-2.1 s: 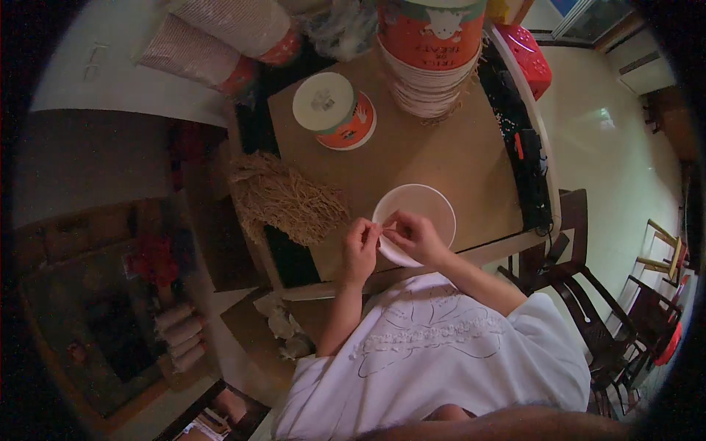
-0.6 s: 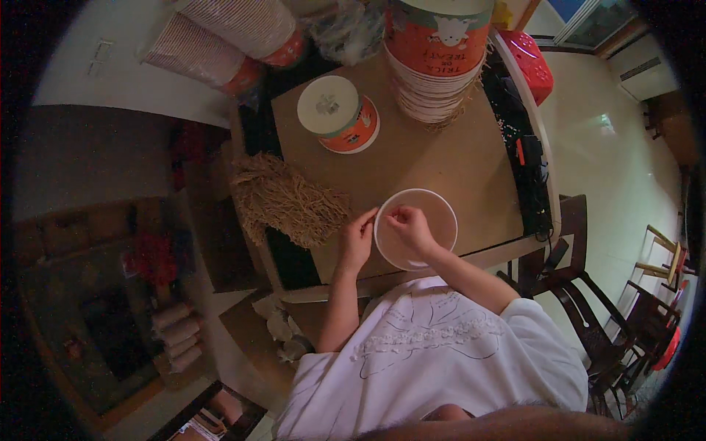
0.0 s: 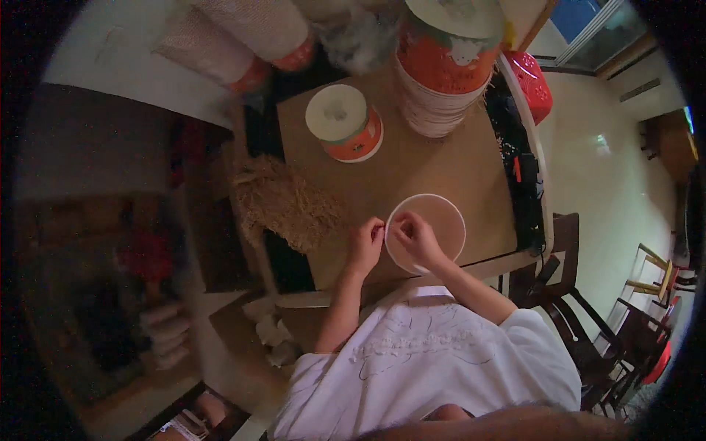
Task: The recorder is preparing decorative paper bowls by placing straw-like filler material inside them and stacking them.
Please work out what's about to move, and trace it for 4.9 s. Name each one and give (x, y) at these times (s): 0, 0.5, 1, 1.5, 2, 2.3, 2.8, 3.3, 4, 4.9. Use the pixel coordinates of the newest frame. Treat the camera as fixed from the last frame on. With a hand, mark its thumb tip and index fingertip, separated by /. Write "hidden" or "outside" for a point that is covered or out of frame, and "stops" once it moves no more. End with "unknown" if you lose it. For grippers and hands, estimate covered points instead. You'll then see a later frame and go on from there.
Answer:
paper bucket with white interior: (426, 234) (428, 232) (434, 253) (431, 260) stops
tan twine handle: (390, 226) (399, 219) (407, 212) (417, 217) (420, 218) (420, 219) (419, 220) (419, 224) (418, 229) (416, 232)
left hand: (381, 228)/(382, 227) (376, 215)/(378, 213) (401, 212)/(398, 216) (412, 228)/(415, 220) (413, 227)/(415, 219) (413, 225)/(415, 219) (413, 225)/(415, 221) (413, 225)/(414, 221) (415, 235)/(410, 228) (414, 234)/(407, 233)
right hand: (396, 229)/(396, 226) (375, 227)/(369, 221) (413, 211)/(413, 212) (418, 212)/(420, 214) (421, 210)/(424, 215) (425, 218)/(417, 218) (424, 219)/(418, 218) (421, 220)/(418, 220) (423, 219)/(420, 222) (417, 223)/(416, 224)

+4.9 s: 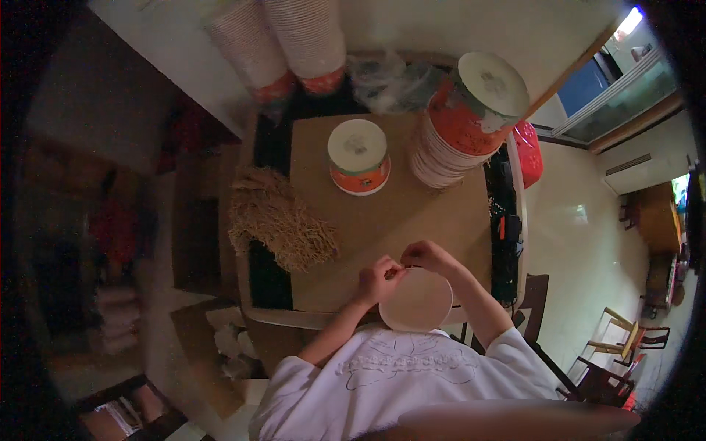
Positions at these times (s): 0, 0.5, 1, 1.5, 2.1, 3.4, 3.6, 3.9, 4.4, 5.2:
tan twine handle: (404, 269) (407, 259) (405, 259) (399, 260) (399, 260) (400, 261) (393, 259) stops
left hand: (402, 271)/(396, 269) (403, 263)/(402, 260) (404, 261)/(405, 261) (396, 256)/(401, 259) (396, 260)/(399, 257) (393, 260)/(395, 258) (386, 261)/(389, 258) (383, 260)/(386, 256) (383, 260)/(388, 251) (386, 253)/(389, 250)

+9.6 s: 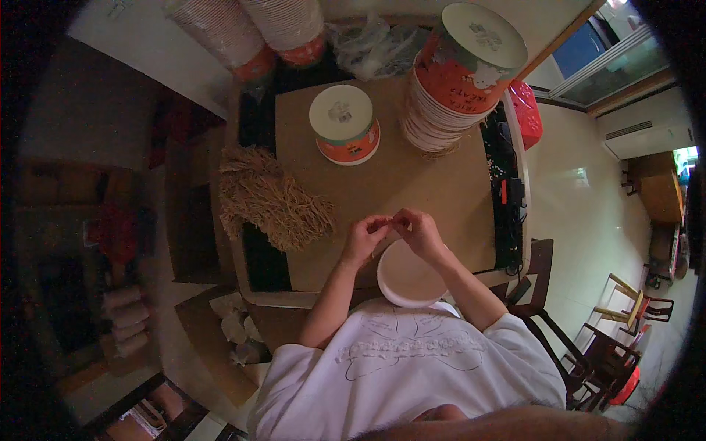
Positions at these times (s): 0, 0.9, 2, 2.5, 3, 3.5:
tan twine handle: (392, 222) (393, 224) (386, 224) (391, 220) (400, 224) (409, 224)
left hand: (386, 227)/(387, 218) (386, 228)/(385, 221) (380, 222)/(382, 221) (387, 214)/(385, 212) (400, 209)/(401, 210) (401, 216)/(400, 216)
right hand: (397, 225)/(395, 222) (400, 225)/(400, 225) (394, 226)/(394, 225) (401, 222)/(402, 224) (406, 215)/(407, 222) (408, 219)/(411, 224)

